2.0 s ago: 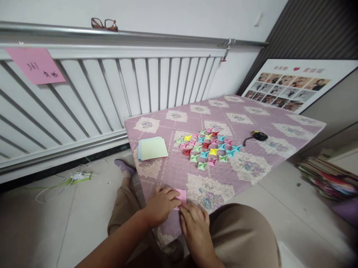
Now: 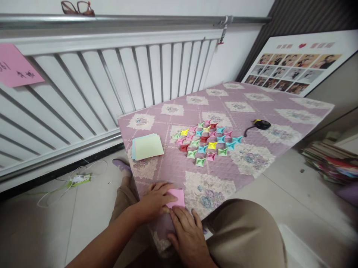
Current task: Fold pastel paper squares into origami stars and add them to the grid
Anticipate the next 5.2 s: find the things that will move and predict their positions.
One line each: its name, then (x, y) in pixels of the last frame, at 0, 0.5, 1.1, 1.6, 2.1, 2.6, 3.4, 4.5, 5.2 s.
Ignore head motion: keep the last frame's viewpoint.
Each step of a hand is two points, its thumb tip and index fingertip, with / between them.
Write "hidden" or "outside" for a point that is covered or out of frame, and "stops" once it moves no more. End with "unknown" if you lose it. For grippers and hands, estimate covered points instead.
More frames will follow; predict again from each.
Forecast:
pink origami paper: (176, 199) (175, 200) (176, 200) (175, 199) (174, 200) (169, 203) (174, 209) (174, 212) (174, 207)
left hand: (168, 208)/(177, 200) (162, 209)/(175, 194) (166, 209)/(174, 199) (170, 220)/(178, 210) (159, 217)/(170, 204) (158, 218)/(170, 208) (162, 220)/(173, 217) (157, 226)/(166, 222) (159, 212)/(157, 217)
right hand: (166, 229)/(168, 211) (179, 229)/(179, 213) (180, 221)/(177, 210) (183, 209)/(179, 196) (182, 203)/(183, 194) (176, 207)/(179, 208) (182, 222)/(175, 216) (180, 227)/(176, 222) (180, 220)/(180, 223)

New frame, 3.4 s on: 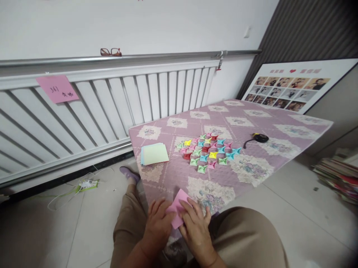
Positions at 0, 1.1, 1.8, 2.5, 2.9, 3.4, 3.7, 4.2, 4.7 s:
left hand: (167, 216)/(176, 214) (162, 222)/(170, 219) (163, 211)/(162, 216) (164, 210)/(160, 214) stops
right hand: (185, 222)/(178, 215) (182, 226)/(179, 221) (182, 219)/(183, 222) (182, 215)/(183, 221) (181, 215)/(182, 220) (181, 214)/(182, 215) (181, 215)/(182, 216) (181, 215)/(183, 220) (181, 215)/(183, 219)

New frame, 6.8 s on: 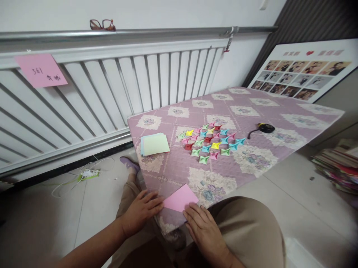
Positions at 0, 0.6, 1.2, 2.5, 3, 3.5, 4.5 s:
left hand: (154, 209)/(164, 206) (154, 210)/(162, 206) (149, 209)/(159, 207) (172, 217)/(174, 204) (173, 214)/(175, 204) (167, 206)/(172, 206) (173, 195)/(169, 197)
right hand: (186, 220)/(181, 212) (184, 215)/(181, 210) (178, 207)/(176, 207) (186, 202)/(181, 201) (185, 212)/(181, 205) (186, 211)/(185, 208) (188, 211)/(180, 203)

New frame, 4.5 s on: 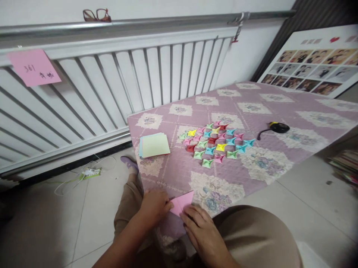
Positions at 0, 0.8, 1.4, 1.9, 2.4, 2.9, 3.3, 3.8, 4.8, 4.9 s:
left hand: (171, 203)/(167, 205) (172, 202)/(166, 203) (173, 202)/(166, 201) (173, 200)/(166, 200) (173, 202)/(164, 199) (171, 218)/(175, 211) (169, 221)/(174, 210) (159, 217)/(166, 206) (161, 215)/(162, 201) (164, 214)/(166, 200)
right hand: (188, 223)/(178, 213) (187, 224)/(180, 215) (187, 223)/(180, 215) (180, 230)/(176, 214) (175, 234)/(174, 212) (175, 233)/(174, 213) (180, 231)/(179, 217) (189, 230)/(183, 221) (185, 222)/(181, 219) (185, 221)/(181, 219)

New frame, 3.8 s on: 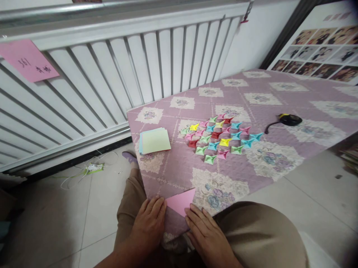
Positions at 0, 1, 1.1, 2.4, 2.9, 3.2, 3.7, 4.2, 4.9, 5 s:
pink origami paper: (181, 202) (180, 202) (180, 203) (183, 207) (178, 223) (171, 235) (167, 241) (170, 237) (172, 229) (173, 228)
left hand: (160, 215)/(167, 203) (162, 212)/(162, 198) (164, 211)/(166, 197) (165, 205)/(170, 194) (179, 226)/(182, 226) (178, 229)/(183, 227) (165, 221)/(178, 227) (172, 227)/(177, 224) (176, 237)/(178, 236) (176, 236)/(177, 235)
right hand: (189, 228)/(183, 218) (186, 220)/(181, 217) (185, 219)/(182, 217) (191, 216)/(190, 221) (188, 228)/(195, 240) (192, 246)/(181, 241) (191, 248)/(179, 247) (184, 234)/(184, 235) (185, 231)/(187, 238) (186, 230)/(186, 234)

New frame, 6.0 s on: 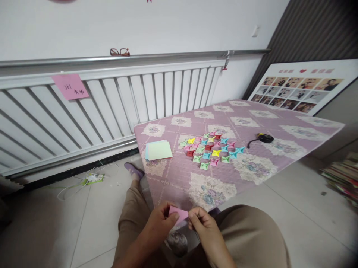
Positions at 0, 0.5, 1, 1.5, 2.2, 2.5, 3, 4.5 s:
pink origami paper: (178, 214) (177, 217) (177, 225) (178, 220) (183, 206) (177, 207) (178, 210) (177, 217)
left hand: (178, 214)/(177, 215) (173, 206)/(171, 214) (176, 211)/(173, 220) (173, 208)/(171, 217) (176, 210)/(175, 196) (180, 211)/(178, 197) (178, 207)/(180, 201) (177, 215)/(179, 220)
right hand: (189, 210)/(191, 222) (187, 211)/(188, 217) (181, 215)/(185, 226) (186, 216)/(192, 228) (195, 208)/(196, 219) (188, 211)/(189, 221) (181, 218)/(182, 208) (185, 214)/(183, 212)

